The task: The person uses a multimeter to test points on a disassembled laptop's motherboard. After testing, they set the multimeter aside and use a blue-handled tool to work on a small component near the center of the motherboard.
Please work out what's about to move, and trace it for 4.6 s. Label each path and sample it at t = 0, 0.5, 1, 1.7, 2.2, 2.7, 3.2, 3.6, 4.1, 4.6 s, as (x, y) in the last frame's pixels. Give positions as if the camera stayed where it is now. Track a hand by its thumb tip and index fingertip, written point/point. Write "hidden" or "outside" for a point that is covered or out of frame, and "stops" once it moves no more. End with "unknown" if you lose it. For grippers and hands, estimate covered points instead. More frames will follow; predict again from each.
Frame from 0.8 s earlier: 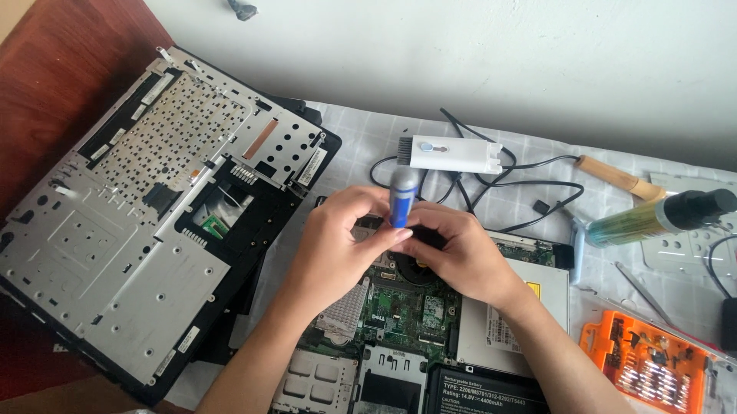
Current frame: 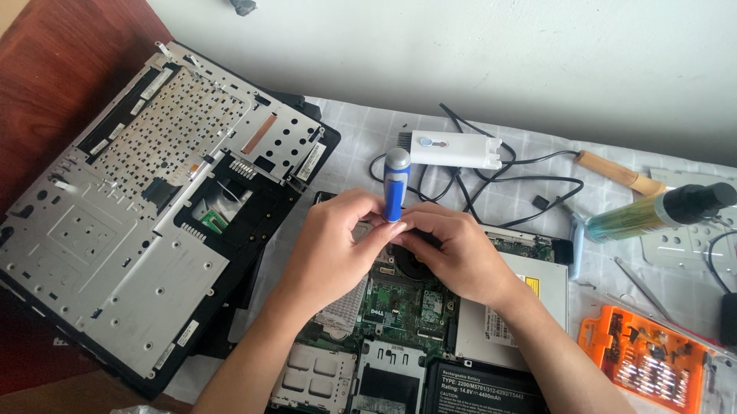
blue and grey screwdriver: (394, 198) (399, 204) (419, 238) (415, 223) (405, 234) (407, 220) (400, 218) (394, 221) (368, 204) (345, 193)
left hand: (398, 223)/(399, 219) (399, 228)/(402, 229) (403, 244)/(405, 243) (418, 246)/(410, 215) (423, 257)/(410, 210) (401, 245)/(410, 215) (399, 246)/(401, 240) (408, 248)/(391, 236) (403, 237)/(384, 228) (382, 213)/(369, 220)
right hand: (398, 235)/(393, 235) (396, 240)/(392, 241) (393, 254)/(394, 244) (395, 249)/(407, 252) (392, 250)/(391, 250) (390, 247)/(375, 246) (396, 242)/(382, 242) (392, 243)/(375, 237) (396, 248)/(386, 235) (398, 237)/(396, 238)

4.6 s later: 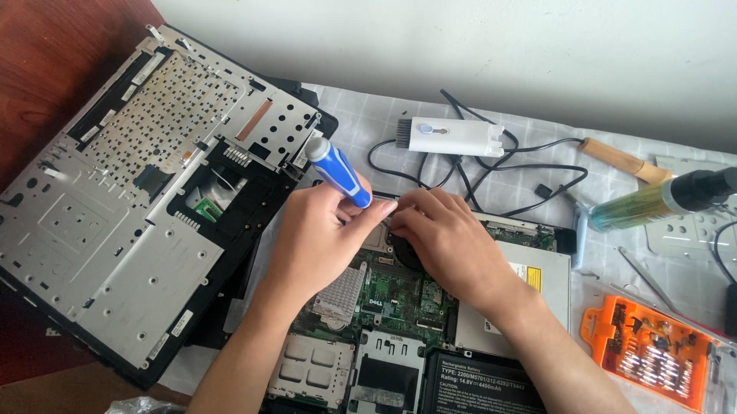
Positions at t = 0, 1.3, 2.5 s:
blue and grey screwdriver: (347, 182) (347, 175) (388, 187)
left hand: (384, 202)/(370, 210) (382, 202)/(367, 212) (395, 218)/(388, 217)

